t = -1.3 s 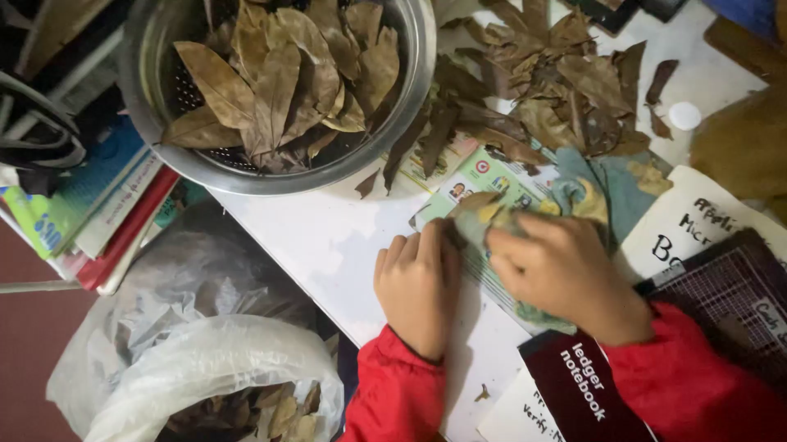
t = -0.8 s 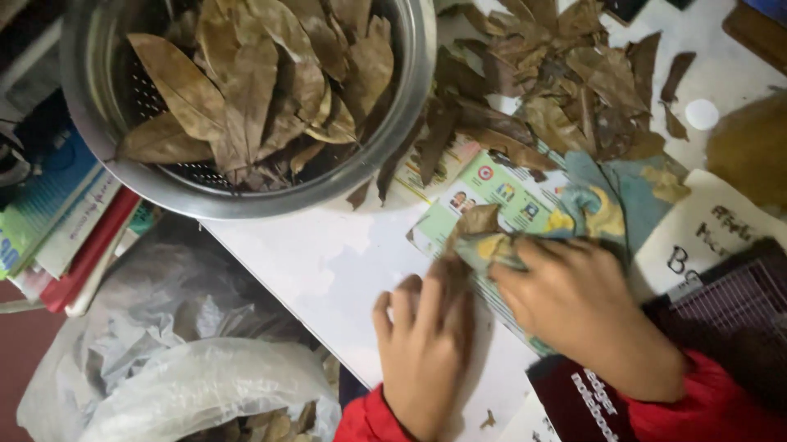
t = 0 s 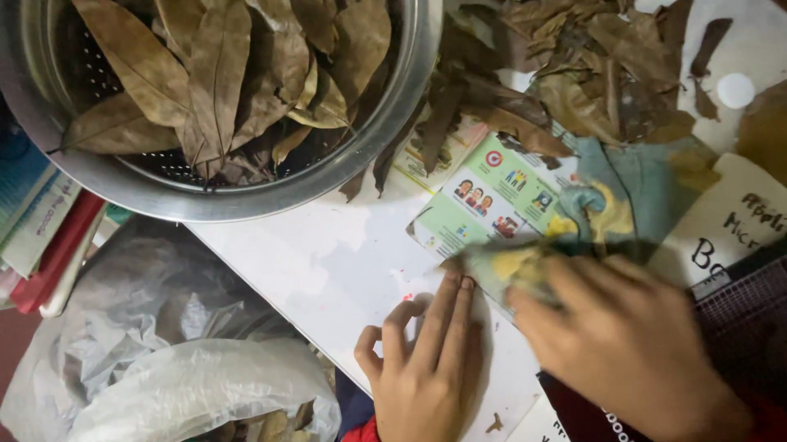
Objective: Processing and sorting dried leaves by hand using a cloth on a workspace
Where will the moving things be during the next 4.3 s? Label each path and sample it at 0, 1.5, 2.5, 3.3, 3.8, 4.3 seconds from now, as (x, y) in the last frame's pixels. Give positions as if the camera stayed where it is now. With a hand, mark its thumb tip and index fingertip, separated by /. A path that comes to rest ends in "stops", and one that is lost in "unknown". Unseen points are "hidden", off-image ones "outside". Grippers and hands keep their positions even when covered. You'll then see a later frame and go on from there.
blue and yellow cloth: (603, 221) (616, 202) (617, 196) (612, 201) (640, 211) (627, 206)
tan oval dried leaf: (457, 264) (484, 229) (476, 281) hidden hidden hidden
left hand: (464, 313)/(463, 277) (462, 315)/(462, 300) (411, 332)/(410, 327) (294, 47)/(286, 40) (520, 94)/(515, 90) (593, 94)/(598, 93)
right hand: (519, 287)/(535, 305) (536, 249)/(535, 263) (534, 251)/(535, 253) (523, 252)/(536, 246) (559, 265)/(547, 273) (532, 265)/(541, 270)

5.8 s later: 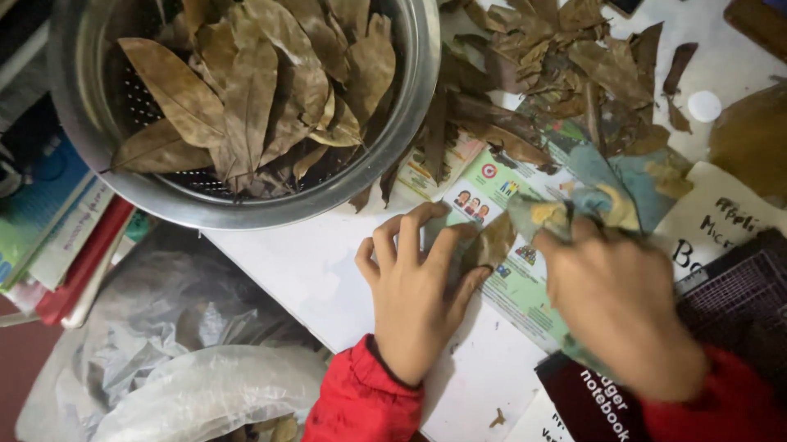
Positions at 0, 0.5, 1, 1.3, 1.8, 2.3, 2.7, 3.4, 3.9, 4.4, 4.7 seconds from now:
blue and yellow cloth: (600, 199) (603, 204) (603, 204) (607, 207) (609, 203) (594, 216) (598, 230) (618, 230) (603, 226) (597, 215) (614, 208)
small tan dried leaf: (492, 243) (493, 239) (488, 257) (495, 261) (493, 263) (481, 263) (489, 259) (490, 214) (495, 261) (487, 273) (495, 267)
left hand: (489, 267)/(461, 236) (486, 261)/(487, 239) (504, 294)/(486, 236) (494, 216)/(519, 182) (471, 232)/(504, 206) (477, 240)/(493, 212) (497, 236)/(497, 216) (495, 213)/(463, 234) (477, 340)/(477, 320) (472, 328)/(475, 298) (480, 330)/(479, 306)
right hand: (558, 255)/(557, 259) (558, 269)/(559, 273) (545, 263)/(538, 250) (547, 261)/(538, 253) (548, 258)/(549, 271) (549, 300)/(535, 298) (521, 339)/(519, 338) (539, 334)/(552, 347) (541, 317)/(545, 332) (552, 270)/(561, 299) (570, 258)/(579, 301)

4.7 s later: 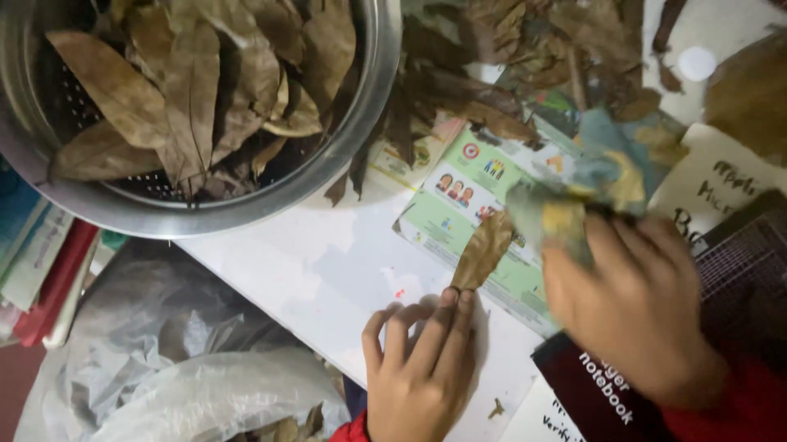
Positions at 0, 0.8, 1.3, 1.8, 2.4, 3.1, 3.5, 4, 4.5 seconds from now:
blue and yellow cloth: (603, 178) (603, 181) (611, 182) (623, 186) (621, 188) (611, 187) (604, 184) (609, 183) (597, 181)
small tan dried leaf: (482, 250) (473, 249) (266, 120) (344, 89) stops
dark brown dried leaf: hidden hidden hidden hidden (561, 164) (495, 227) (475, 258) (485, 248) (475, 224)
long narrow curled dried leaf: (494, 119) (494, 119) (494, 119) (509, 133) (531, 154) (488, 155) stops
left hand: (468, 319)/(465, 294) (487, 306)/(493, 289) (257, 147)/(256, 178) (524, 97)/(518, 100) (510, 180)/(512, 170) (454, 266)/(449, 264) (456, 264)/(445, 258) (461, 283)/(459, 262) (461, 302)/(461, 263)
right hand: (559, 235)/(571, 281) (542, 243)/(547, 264) (553, 253)/(541, 256) (559, 254)/(548, 260) (554, 257)/(550, 265) (515, 262)/(519, 275) (537, 253)/(541, 268) (511, 280)/(537, 267) (501, 248)/(503, 244)

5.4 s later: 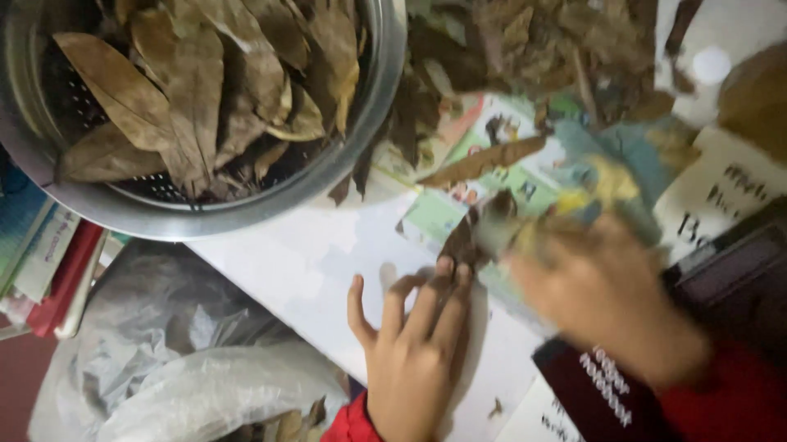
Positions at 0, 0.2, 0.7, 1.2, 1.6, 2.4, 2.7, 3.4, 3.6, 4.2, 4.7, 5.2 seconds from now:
blue and yellow cloth: (600, 184) (626, 166) (623, 170) (618, 180) (621, 170) (642, 171) (651, 157) (634, 181) (629, 180) (633, 171) (636, 166) (630, 172)
dark brown dried leaf: (473, 233) (482, 235) (482, 234) (481, 231) (490, 213) (502, 206) (506, 215) (493, 245) (489, 243) (483, 255) (486, 253) (490, 248)
left hand: (464, 304)/(466, 267) (460, 294)/(466, 272) (488, 294)/(490, 208) (494, 309)/(494, 205) (492, 325)/(487, 184) (503, 263)/(496, 252) (474, 266)/(475, 260) (480, 311)/(473, 271) (480, 325)/(470, 287) (481, 321)/(473, 295) (469, 319)/(466, 308) (477, 321)/(470, 291)
right hand: (516, 257)/(515, 243) (517, 225)/(558, 250) (506, 247)/(527, 248) (492, 261)/(499, 259) (522, 272)/(540, 265) (527, 228)/(539, 240) (564, 216)/(598, 250) (506, 262)/(521, 242) (502, 277)/(508, 253) (507, 223)/(544, 242) (518, 225)/(530, 226) (520, 229)/(545, 241)

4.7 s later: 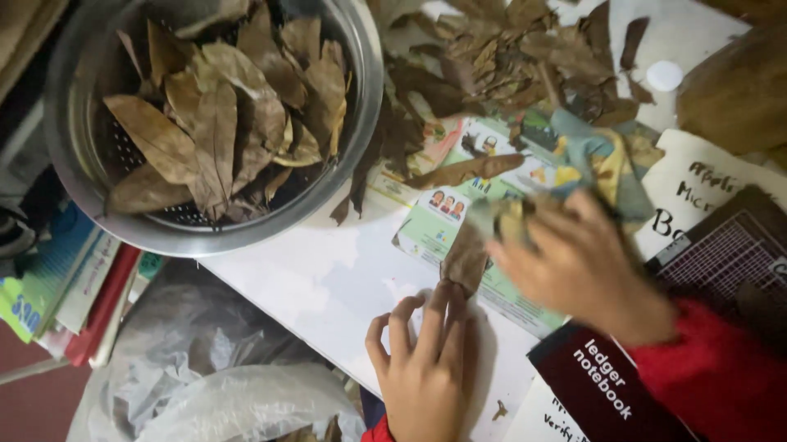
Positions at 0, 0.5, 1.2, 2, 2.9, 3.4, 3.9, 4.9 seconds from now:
blue and yellow cloth: (590, 169) (590, 176) (603, 175) (604, 165) (597, 172) (607, 178) (591, 184) (581, 180)
dark brown dried leaf: (466, 255) (468, 251) (315, 200) (227, 126) stops
long narrow curled dried leaf: (465, 171) (465, 171) (465, 171) (478, 182) (451, 258) (463, 256) (468, 241) (482, 239)
left hand: (455, 317)/(454, 309) (463, 317)/(457, 293) (322, 325)/(317, 312) (449, 217)/(448, 194) (461, 270)/(460, 240) (507, 268)/(486, 230) (459, 260)/(459, 260) (483, 294)/(480, 227)
right hand: (496, 231)/(506, 230) (500, 235)/(525, 245) (509, 239)/(533, 253) (515, 224)/(539, 221) (487, 256)/(526, 244) (510, 248)/(532, 254) (505, 265)/(535, 269) (515, 254)/(515, 260)

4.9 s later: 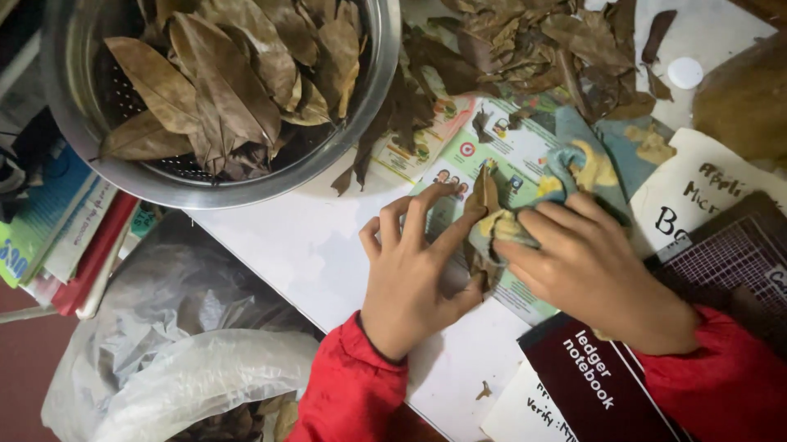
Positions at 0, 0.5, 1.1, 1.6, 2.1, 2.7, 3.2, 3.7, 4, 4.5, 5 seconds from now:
blue and yellow cloth: (588, 169) (587, 177) (585, 183) (584, 190) (580, 181) (584, 191) (576, 193) (581, 176) (579, 177) (591, 172) (596, 180)
long narrow curled dried leaf: (481, 221) (482, 224) (482, 226) (485, 227) (487, 231) (488, 232) (493, 250) (492, 229) (492, 228) (494, 237) (503, 221)
left hand: (477, 277)/(481, 208) (479, 286)/(482, 216) (486, 292)/(483, 214) (483, 302)/(487, 214) (490, 295)/(485, 214) (483, 314)/(492, 219) (507, 264)/(483, 230) (482, 258)/(486, 255) (466, 284)/(488, 254) (486, 288)/(491, 253) (489, 289)/(491, 257)
right hand: (513, 240)/(512, 245) (539, 278)/(511, 274) (552, 286)/(525, 278) (565, 317)/(526, 309) (523, 268)/(524, 272) (561, 312)/(524, 304) (563, 329)/(568, 346) (551, 260)/(533, 257) (542, 280)/(519, 271) (557, 254)/(541, 251) (545, 276)/(523, 271)

